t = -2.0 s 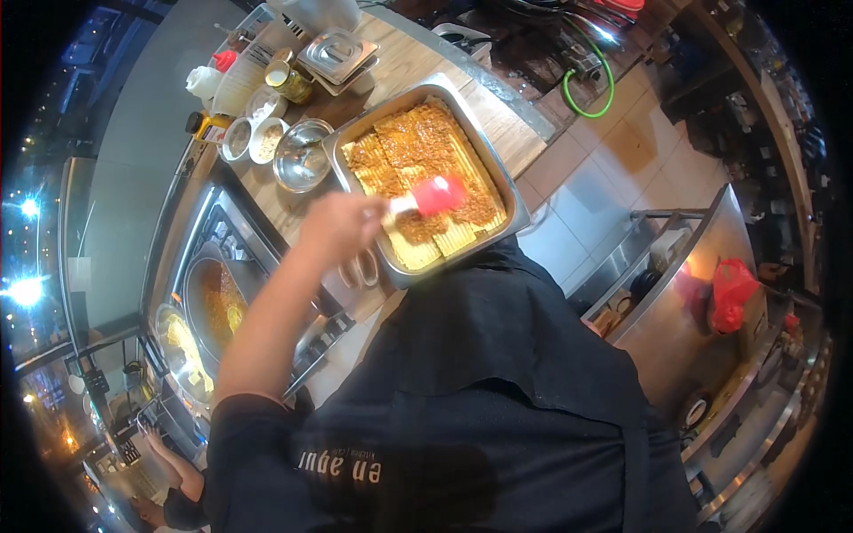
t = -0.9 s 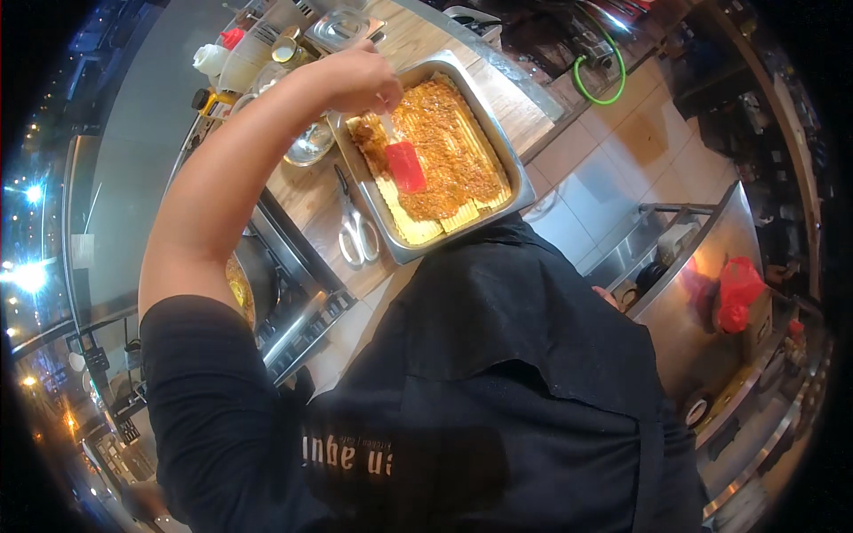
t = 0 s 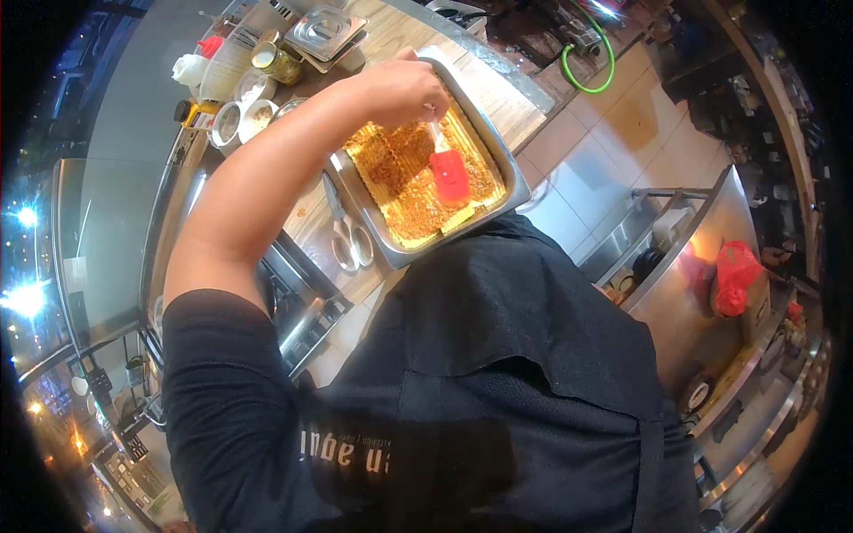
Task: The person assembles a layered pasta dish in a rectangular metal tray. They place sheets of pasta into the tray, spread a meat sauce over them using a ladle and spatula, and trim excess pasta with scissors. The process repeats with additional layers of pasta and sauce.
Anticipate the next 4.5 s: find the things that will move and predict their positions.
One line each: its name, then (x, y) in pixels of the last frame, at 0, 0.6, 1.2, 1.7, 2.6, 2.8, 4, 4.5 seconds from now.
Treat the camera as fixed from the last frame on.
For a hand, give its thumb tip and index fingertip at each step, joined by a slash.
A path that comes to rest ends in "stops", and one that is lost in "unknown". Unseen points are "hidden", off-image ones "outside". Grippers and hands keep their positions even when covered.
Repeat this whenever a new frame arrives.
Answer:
red spatula with white handle: (443, 152) (447, 150) (413, 161) (380, 161) (334, 179) (354, 214) (417, 193) (437, 164)
left hand: (427, 114)/(427, 118) (413, 130)/(414, 128) (370, 163)/(364, 162) (331, 142)/(334, 141) (295, 193)/(296, 186) (317, 239)/(312, 229) (373, 202)/(372, 194) (394, 158)/(391, 158)
right hand: (574, 294)/(574, 288) (570, 298)/(570, 290) (572, 285)/(572, 281) (583, 268)/(582, 265) (584, 264)/(583, 259) (587, 244)/(584, 238) (588, 220)/(582, 216) (538, 268)/(540, 259)

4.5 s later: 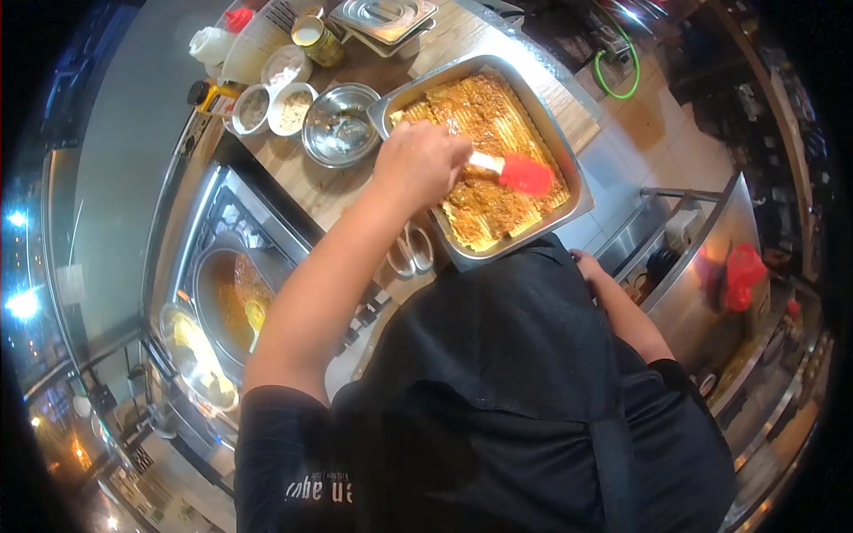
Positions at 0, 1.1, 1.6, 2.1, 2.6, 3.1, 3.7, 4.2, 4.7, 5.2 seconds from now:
red spatula with white handle: (503, 167) (446, 136) (457, 217) (424, 163) (420, 137) (467, 197) (452, 151) (524, 200) (400, 334) (275, 360)
left hand: (457, 158)/(452, 157) (439, 151)/(442, 149) (412, 175)/(422, 168) (375, 108)/(391, 102) (346, 128)/(350, 121) (456, 270)/(433, 240) (447, 218)/(419, 195) (481, 259)/(471, 229) (393, 340)/(379, 313) (283, 368)/(267, 360)
right hand: (559, 265)/(560, 256) (550, 255)/(546, 249) (540, 262)/(536, 255) (551, 300)/(550, 296) (574, 290)/(567, 290) (594, 238)/(585, 236) (584, 195)/(574, 193) (609, 234)/(598, 231) (593, 245)/(586, 241) (589, 280)/(588, 279)

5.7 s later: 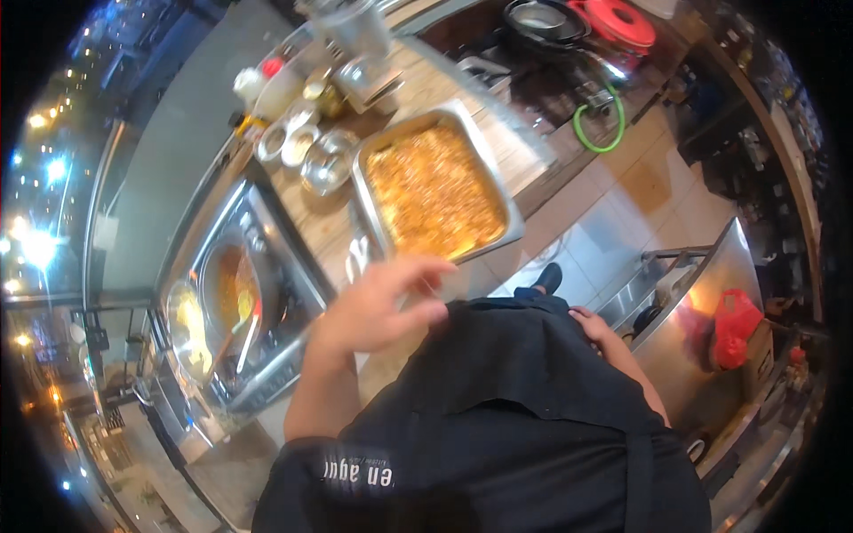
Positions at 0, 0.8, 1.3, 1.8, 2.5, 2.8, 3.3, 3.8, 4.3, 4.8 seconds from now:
left hand: (436, 305)/(440, 264) (680, 176)/(675, 168) (721, 113)/(720, 113) (726, 114)/(722, 109) (761, 165)/(756, 165) (783, 208)/(779, 206) (798, 291)/(798, 290) (789, 394)/(784, 404) unknown
right hand: (570, 311)/(570, 310) (689, 228)/(683, 216) (742, 175)/(739, 174) (734, 212)/(737, 215) (741, 249)/(738, 255) (717, 261)/(710, 266) (726, 307)/(722, 311) (735, 299)/(731, 298) (742, 331)/(738, 330) (763, 365)/(757, 365)

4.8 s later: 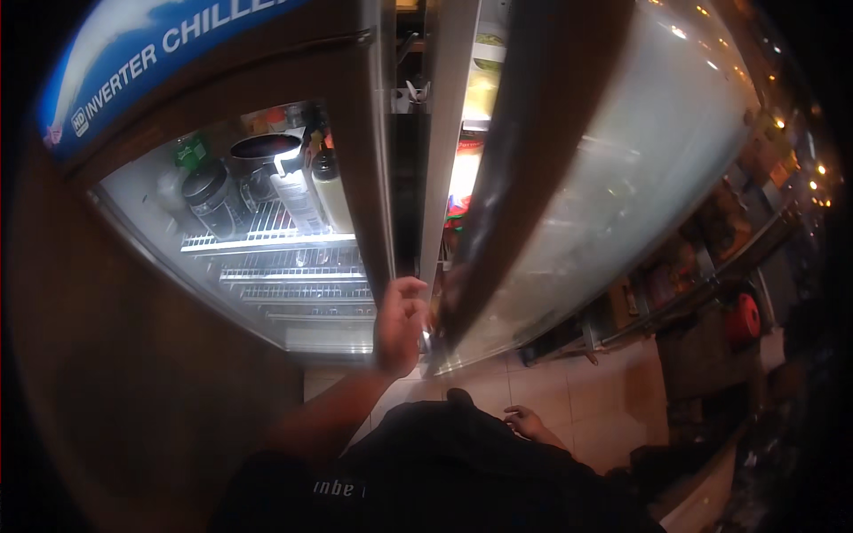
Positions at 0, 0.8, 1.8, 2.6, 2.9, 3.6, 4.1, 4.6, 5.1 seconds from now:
large glass refrigerator door: (600, 193) (653, 378) (712, 321) (712, 321) (712, 321) (663, 361) (659, 379) (563, 271) (501, 140)
green and red food bag: (464, 176) (486, 170) (494, 170) (468, 170) (471, 185) stops
ChizBoy shredded cheese bag: hidden (491, 210) (489, 215) (485, 320) (516, 348) (326, 409) (325, 394) (352, 405) (376, 399)
left hand: (426, 315)/(419, 284) (477, 196)/(476, 178) (489, 168)/(478, 163) (482, 185)/(470, 175) (490, 307)/(489, 287) (315, 422)/(315, 410) (331, 404)/(331, 388) (342, 422)/(345, 411) (392, 411)/(388, 398)
right hand: (503, 418)/(503, 411) (501, 454)/(520, 448) (473, 222)/(470, 205) (504, 363)/(494, 313) (528, 395)/(532, 340) (580, 449)/(611, 442) (564, 457)/(586, 456) (465, 462)/(466, 451) (499, 477)/(500, 471)

